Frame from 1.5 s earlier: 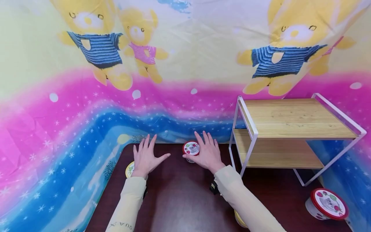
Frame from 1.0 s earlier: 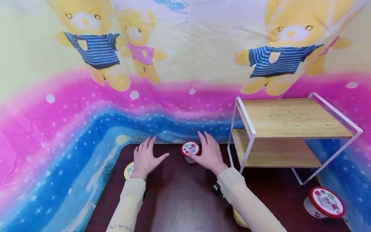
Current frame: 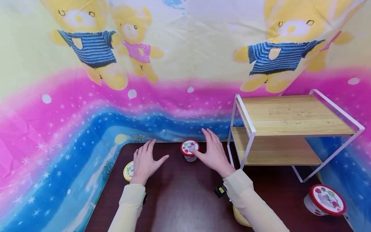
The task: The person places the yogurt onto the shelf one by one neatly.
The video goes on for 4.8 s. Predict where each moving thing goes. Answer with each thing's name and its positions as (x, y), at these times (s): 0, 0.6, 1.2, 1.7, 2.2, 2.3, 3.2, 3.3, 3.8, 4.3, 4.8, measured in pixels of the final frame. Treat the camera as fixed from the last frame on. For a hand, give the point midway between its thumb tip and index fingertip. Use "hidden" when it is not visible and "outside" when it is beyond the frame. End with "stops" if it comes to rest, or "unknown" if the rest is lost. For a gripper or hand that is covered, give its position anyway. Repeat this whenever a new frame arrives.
left hand: (163, 148) (160, 150) (157, 153) (153, 155) (149, 156) (148, 156) unknown
right hand: (199, 140) (200, 141) (202, 142) (212, 144) (230, 141) (234, 140) (272, 131) (281, 129) (302, 128) (323, 130) (335, 132)

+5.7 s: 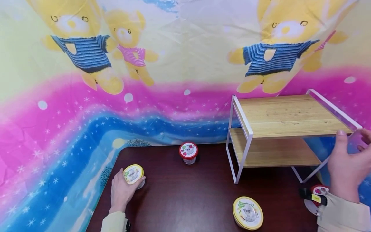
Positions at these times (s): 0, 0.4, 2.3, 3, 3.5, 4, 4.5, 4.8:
yellow-lidded yogurt cup: (134, 176) (135, 176) (136, 175) (138, 169) (141, 167) (145, 164) (151, 162) (153, 161)
left hand: (133, 174) (134, 175) (135, 176) (138, 169) (141, 167) (145, 165) (151, 162) (154, 161)

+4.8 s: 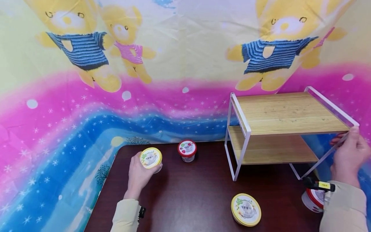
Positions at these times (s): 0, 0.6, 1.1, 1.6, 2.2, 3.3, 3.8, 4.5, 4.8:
yellow-lidded yogurt cup: (151, 160) (158, 159) (160, 159) (162, 160) (165, 159) hidden (177, 159) (181, 158) (183, 158)
left hand: (153, 159) (159, 159) (161, 159) (164, 159) (167, 158) unknown

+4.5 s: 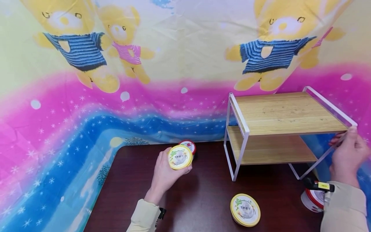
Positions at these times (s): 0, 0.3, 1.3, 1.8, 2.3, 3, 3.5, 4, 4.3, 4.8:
yellow-lidded yogurt cup: (180, 159) (182, 159) (188, 159) (192, 159) (199, 160) (209, 163) (219, 165) (226, 167) (230, 166) (236, 163)
left hand: (183, 158) (185, 158) (191, 157) (196, 156) (203, 158) (213, 162) (222, 165) (229, 166) (233, 165) (240, 163)

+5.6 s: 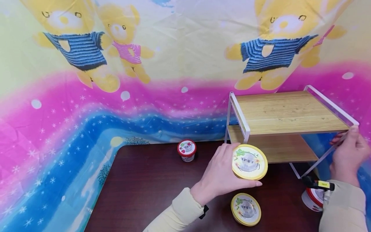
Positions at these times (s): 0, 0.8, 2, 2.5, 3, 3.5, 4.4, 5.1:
yellow-lidded yogurt cup: (249, 164) (268, 166) (280, 151) (285, 144) (283, 126) (275, 113) (276, 108) (273, 106)
left hand: (253, 165) (271, 166) (283, 150) (287, 142) (286, 123) (278, 109) (279, 99) (277, 98)

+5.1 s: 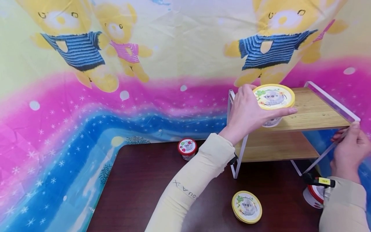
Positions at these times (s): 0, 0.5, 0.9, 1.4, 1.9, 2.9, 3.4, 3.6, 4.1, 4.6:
left hand: (276, 96) (278, 99) (275, 101) (275, 100) (272, 102) (271, 97) (265, 93) (259, 93) (250, 93) (237, 95)

